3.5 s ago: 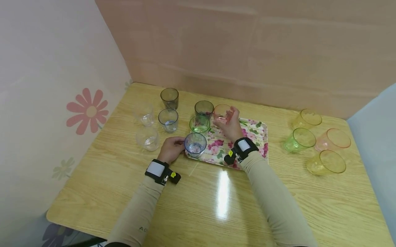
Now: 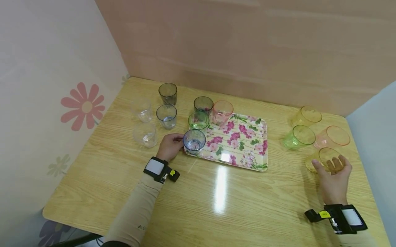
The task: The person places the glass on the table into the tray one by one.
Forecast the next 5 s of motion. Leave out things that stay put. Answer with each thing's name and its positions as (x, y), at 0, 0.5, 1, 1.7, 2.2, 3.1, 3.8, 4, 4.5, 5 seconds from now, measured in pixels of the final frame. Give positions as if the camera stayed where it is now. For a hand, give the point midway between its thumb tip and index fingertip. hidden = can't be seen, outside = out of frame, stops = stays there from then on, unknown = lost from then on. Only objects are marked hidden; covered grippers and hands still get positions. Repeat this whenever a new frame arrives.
yellow translucent glass: (325, 161) (328, 159) (310, 147) (261, 131) (238, 127) (220, 128) stops
right hand: (335, 161) (338, 159) (317, 146) (265, 126) (240, 124) (222, 126) stops

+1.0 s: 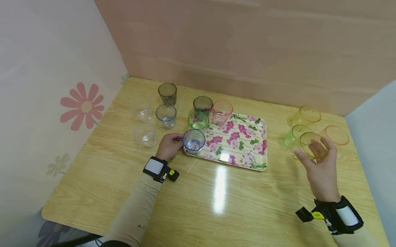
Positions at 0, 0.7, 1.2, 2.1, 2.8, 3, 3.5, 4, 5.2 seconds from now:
yellow translucent glass: (309, 147) (261, 130) (237, 127) (219, 128) stops
right hand: (316, 146) (265, 126) (240, 124) (222, 126) (220, 125) (220, 125) (221, 125) (221, 125) (290, 117)

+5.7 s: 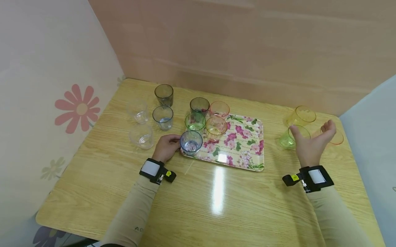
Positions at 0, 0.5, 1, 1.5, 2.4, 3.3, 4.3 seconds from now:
green translucent glass: (295, 137) (295, 137) (295, 137) (294, 137) (262, 137) (226, 148) (216, 148)
right hand: (318, 122) (312, 132) (307, 134) (302, 134) (267, 136) (227, 147) (217, 148)

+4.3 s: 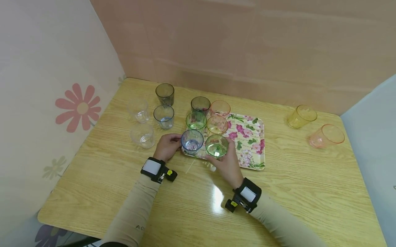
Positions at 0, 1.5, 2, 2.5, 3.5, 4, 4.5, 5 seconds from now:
left hand: (186, 140) (186, 139) (186, 140) (186, 139) (167, 135) (131, 123) (138, 131) (144, 131)
right hand: (218, 147) (264, 147) (269, 162) stops

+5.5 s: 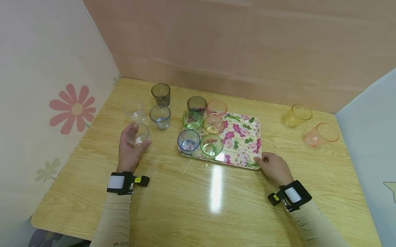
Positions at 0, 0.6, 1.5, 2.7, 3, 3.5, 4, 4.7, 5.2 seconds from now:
clear colorless glass: (139, 136) (142, 136) (185, 151) (220, 168) (219, 168) (225, 164) (232, 157) (245, 129) (238, 119)
left hand: (142, 133) (147, 134) (190, 153) (216, 167) (214, 167) (185, 149) (178, 146) (181, 149) (181, 149)
right hand: (264, 163) (264, 163) (266, 144) (228, 168) (225, 168) (229, 165) (236, 159) (250, 126) (243, 118)

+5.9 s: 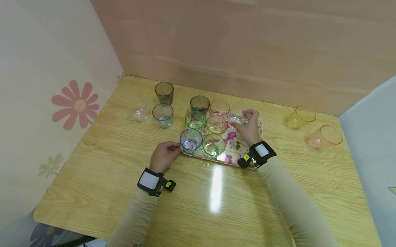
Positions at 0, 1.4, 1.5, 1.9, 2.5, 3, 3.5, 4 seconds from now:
left hand: (184, 148) (184, 149) (184, 149) (183, 149) (184, 149) (183, 148) (168, 132) (162, 106)
right hand: (243, 116) (258, 115) (263, 116) (271, 133) (268, 170) (264, 171) stops

